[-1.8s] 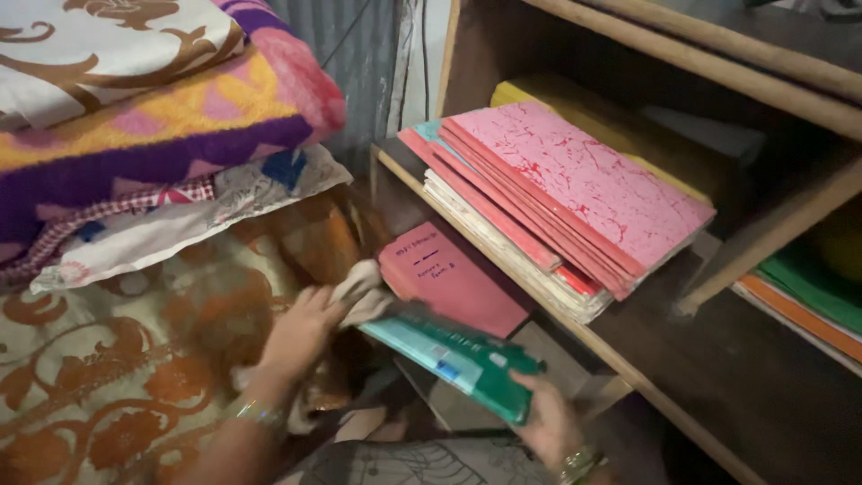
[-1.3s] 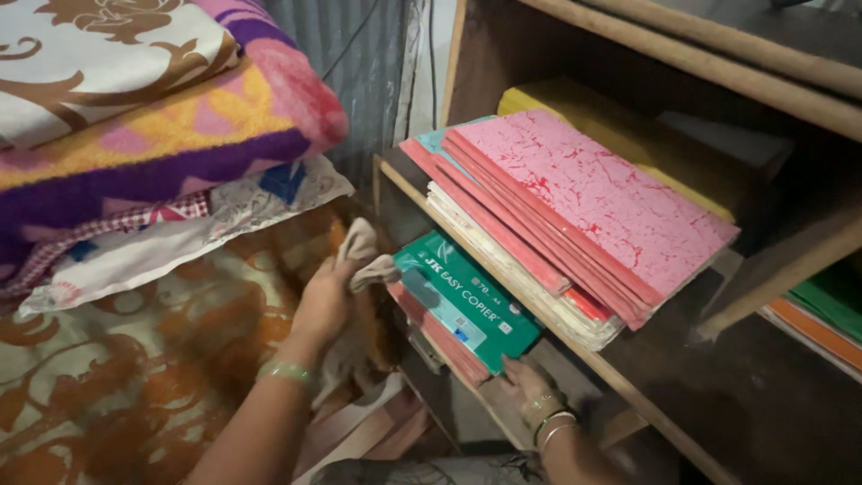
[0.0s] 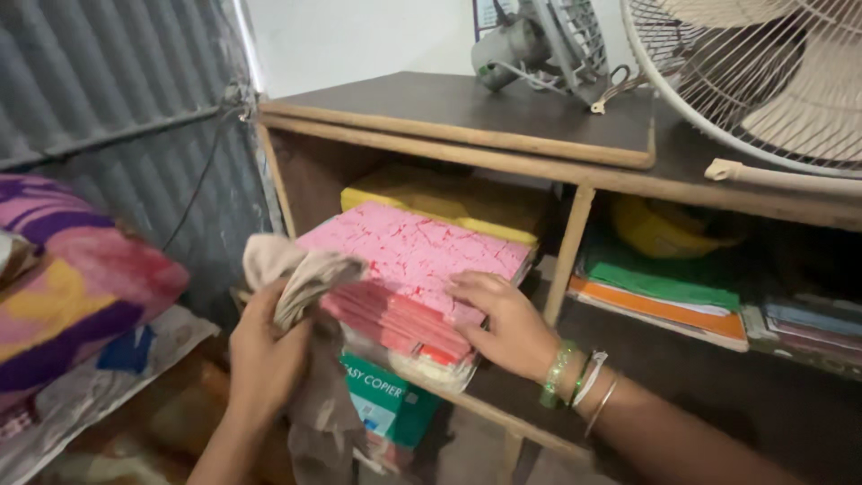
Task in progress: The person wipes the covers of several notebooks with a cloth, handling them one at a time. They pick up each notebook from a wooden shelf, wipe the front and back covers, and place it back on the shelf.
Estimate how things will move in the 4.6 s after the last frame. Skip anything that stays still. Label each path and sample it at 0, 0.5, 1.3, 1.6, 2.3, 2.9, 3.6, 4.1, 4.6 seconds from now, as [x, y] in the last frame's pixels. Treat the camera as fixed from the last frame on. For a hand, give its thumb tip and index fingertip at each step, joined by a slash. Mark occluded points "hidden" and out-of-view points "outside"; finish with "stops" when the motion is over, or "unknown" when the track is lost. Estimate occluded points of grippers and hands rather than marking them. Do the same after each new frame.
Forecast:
beige cloth: [310, 317] [459, 306] [359, 295] [416, 279] [328, 300] [315, 301] [222, 322] [440, 293] [355, 285]
pink marbled notebook: [411, 259] [411, 259] [411, 259] [411, 259] [411, 259] [433, 262] [406, 250] [383, 306] [409, 299]
left hand: [313, 314]/[301, 277] [509, 265]/[510, 253] [365, 225]/[334, 210] [453, 277]/[430, 238] [336, 253]/[316, 240] [302, 251]/[292, 242] [186, 185]/[197, 189] [464, 242]/[452, 230] [384, 229]/[388, 224]
right hand: [449, 323]/[442, 288] [483, 338]/[479, 302] [473, 345]/[474, 290] [472, 347]/[502, 265] [482, 333]/[496, 272] [485, 344]/[490, 292] [513, 289]/[513, 279] [502, 287]/[489, 278] [503, 282]/[489, 272]

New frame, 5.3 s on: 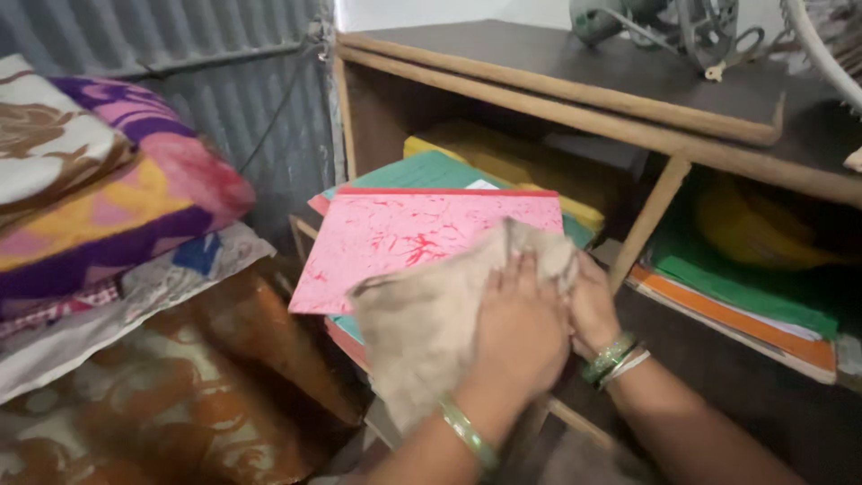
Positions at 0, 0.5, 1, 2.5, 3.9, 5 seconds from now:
beige cloth: [438, 317] [255, 326] outside [255, 398] [478, 237] [420, 251]
pink marbled notebook: [424, 252] [383, 308] [257, 477] [403, 330] hidden [449, 353]
left hand: [557, 303]/[541, 274] [265, 355]/[262, 332] outside/[95, 467] [211, 369]/[191, 338] [538, 204]/[544, 195] [489, 245]/[462, 223]
right hand: [560, 260]/[546, 243] [488, 310]/[483, 283] [362, 476]/[352, 454] [431, 366]/[456, 356] [514, 321]/[518, 269] [513, 313]/[558, 234]

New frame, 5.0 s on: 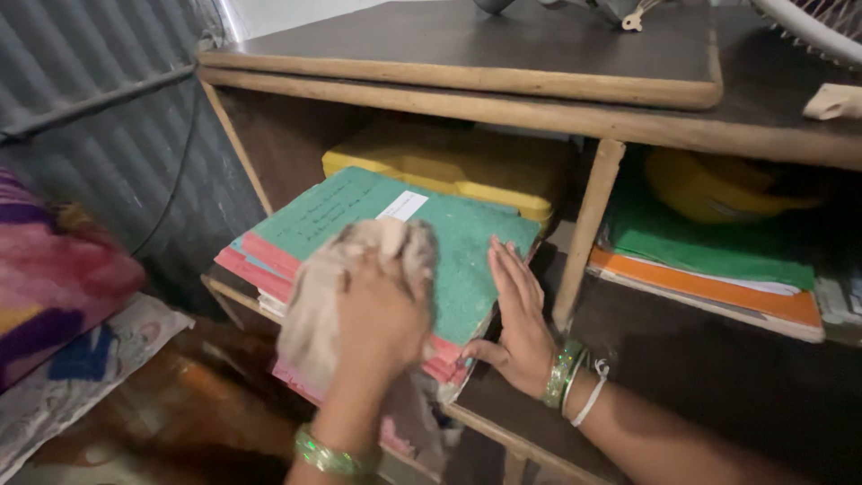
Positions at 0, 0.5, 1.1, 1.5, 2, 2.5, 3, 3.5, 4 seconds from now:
beige cloth: [343, 296] [386, 353] [371, 364] [330, 334] [451, 293] [418, 291] [351, 296] [412, 317] outside
green notebook with white label: [391, 242] [391, 242] [391, 242] [370, 270] [350, 268] [388, 287] [392, 285] [379, 287] outside
left hand: [423, 272]/[390, 248] [410, 374]/[418, 313] [374, 332]/[391, 306] [315, 321]/[326, 279] [493, 232]/[504, 133] [425, 217]/[421, 192] [334, 223]/[307, 226] [436, 355]/[417, 317] outside
right hand: [462, 355]/[497, 247] [465, 337]/[507, 243] [472, 338]/[487, 267] [471, 338]/[477, 310] [498, 297]/[495, 272] [503, 287]/[491, 286] [497, 286]/[488, 283] [485, 305]/[472, 288] outside

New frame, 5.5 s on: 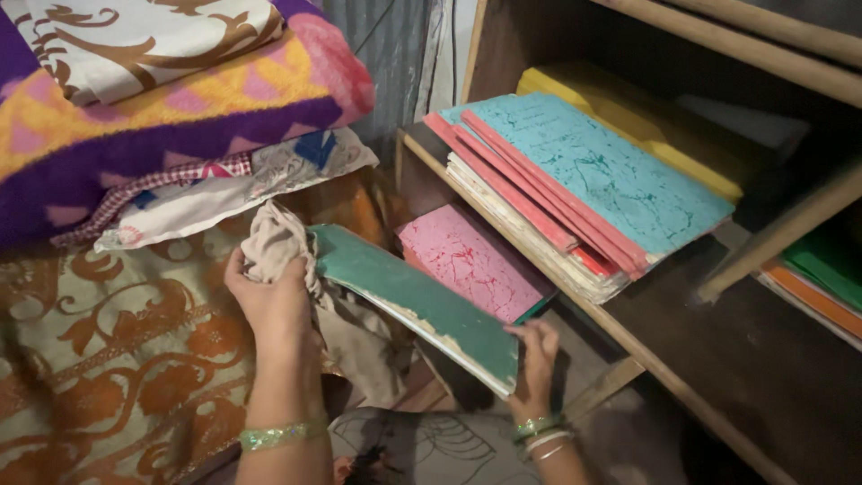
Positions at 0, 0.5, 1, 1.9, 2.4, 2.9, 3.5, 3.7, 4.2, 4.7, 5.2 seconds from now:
beige cloth: [323, 296] [342, 305] [309, 268] [353, 289] [456, 206] [647, 208] [554, 187] [528, 167] [524, 184] [632, 204] [527, 197]
green notebook with white label: [415, 307] [445, 342] [466, 266] [469, 264] [517, 295] stops
left hand: [301, 257]/[242, 247] [317, 262]/[302, 251] [272, 233]/[271, 220] [316, 242]/[321, 229] [441, 164]/[438, 151] [720, 221]/[728, 192] [585, 127]/[577, 121] [543, 106]/[517, 119] [541, 129]/[506, 125] [672, 224]/[641, 202] [539, 163]/[530, 161]
right hand: [495, 347]/[504, 329] [493, 375]/[500, 360] [515, 293]/[524, 288] [461, 319]/[494, 288] [608, 238]/[613, 197] [642, 271]/[652, 236] [654, 260]/[639, 233] [651, 263]/[640, 232] [650, 258]/[713, 201] [726, 245]/[740, 201] [706, 235]/[735, 200]

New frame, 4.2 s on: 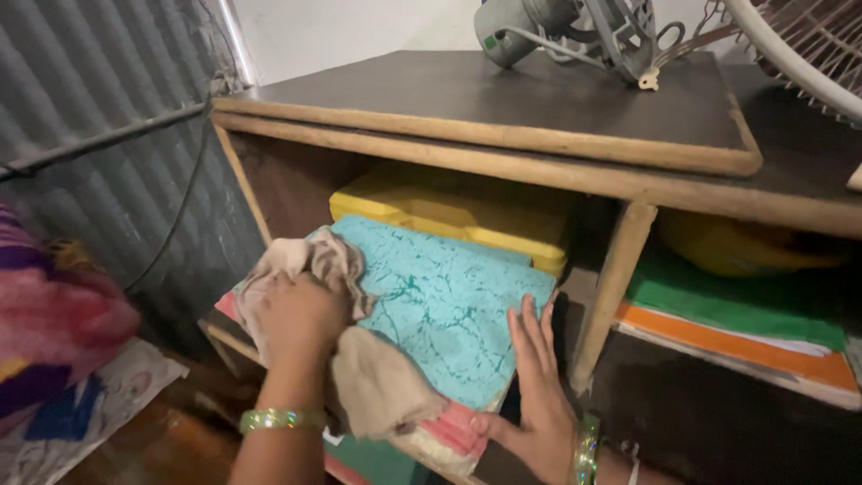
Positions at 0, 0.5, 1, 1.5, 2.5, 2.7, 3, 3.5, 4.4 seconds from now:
beige cloth: [347, 334] [441, 342] [353, 352] [379, 259] [318, 367] [290, 342] [354, 359] [361, 354] [401, 390]
light blue marbled notebook: [411, 310] [411, 310] [411, 310] [411, 310] [411, 310] [411, 310] [411, 310] [404, 295] [427, 274]
left hand: [336, 273]/[304, 277] [487, 353]/[454, 332] [347, 313]/[342, 309] [424, 257]/[415, 257] [310, 368]/[312, 344] [281, 354]/[275, 340] [320, 375]/[340, 350] [349, 377]/[359, 351] [408, 371]/[428, 340]
right hand: [472, 419]/[518, 307] [531, 386]/[538, 304] [520, 360]/[537, 297] [520, 349]/[540, 294] [493, 394]/[526, 304] [507, 406]/[505, 308] [506, 404]/[503, 312] [502, 399]/[494, 323] [488, 397]/[494, 334]

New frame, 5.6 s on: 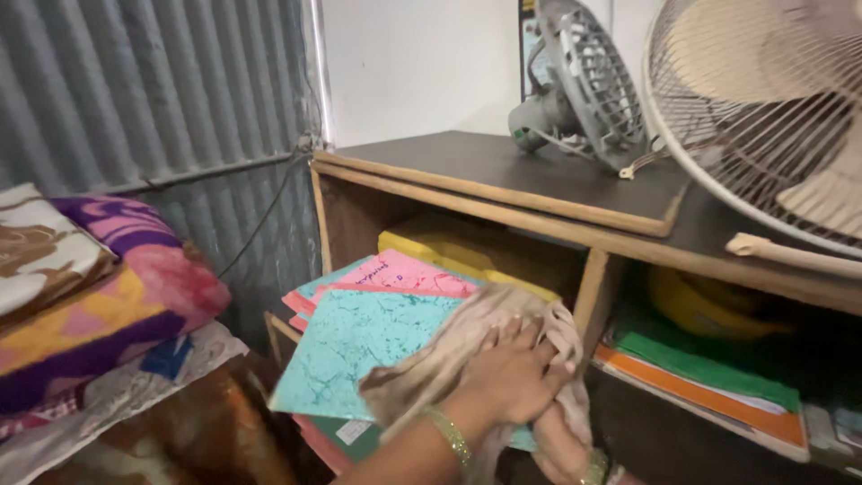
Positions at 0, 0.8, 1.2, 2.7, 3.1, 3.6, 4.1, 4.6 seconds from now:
beige cloth: [465, 350] [345, 400] [406, 453] outside outside outside outside outside
light blue marbled notebook: [411, 361] [427, 363] [403, 363] [326, 480] [351, 454] [393, 418] [380, 409] [363, 414]
left hand: [559, 363]/[545, 337] [345, 323]/[310, 300] [486, 419]/[471, 375] outside outside outside outside outside
right hand: [531, 376]/[528, 351] [501, 373]/[491, 360] [510, 383]/[505, 371] outside outside/[431, 453] [438, 457]/[451, 442] [426, 460]/[435, 430] [400, 469]/[421, 448]

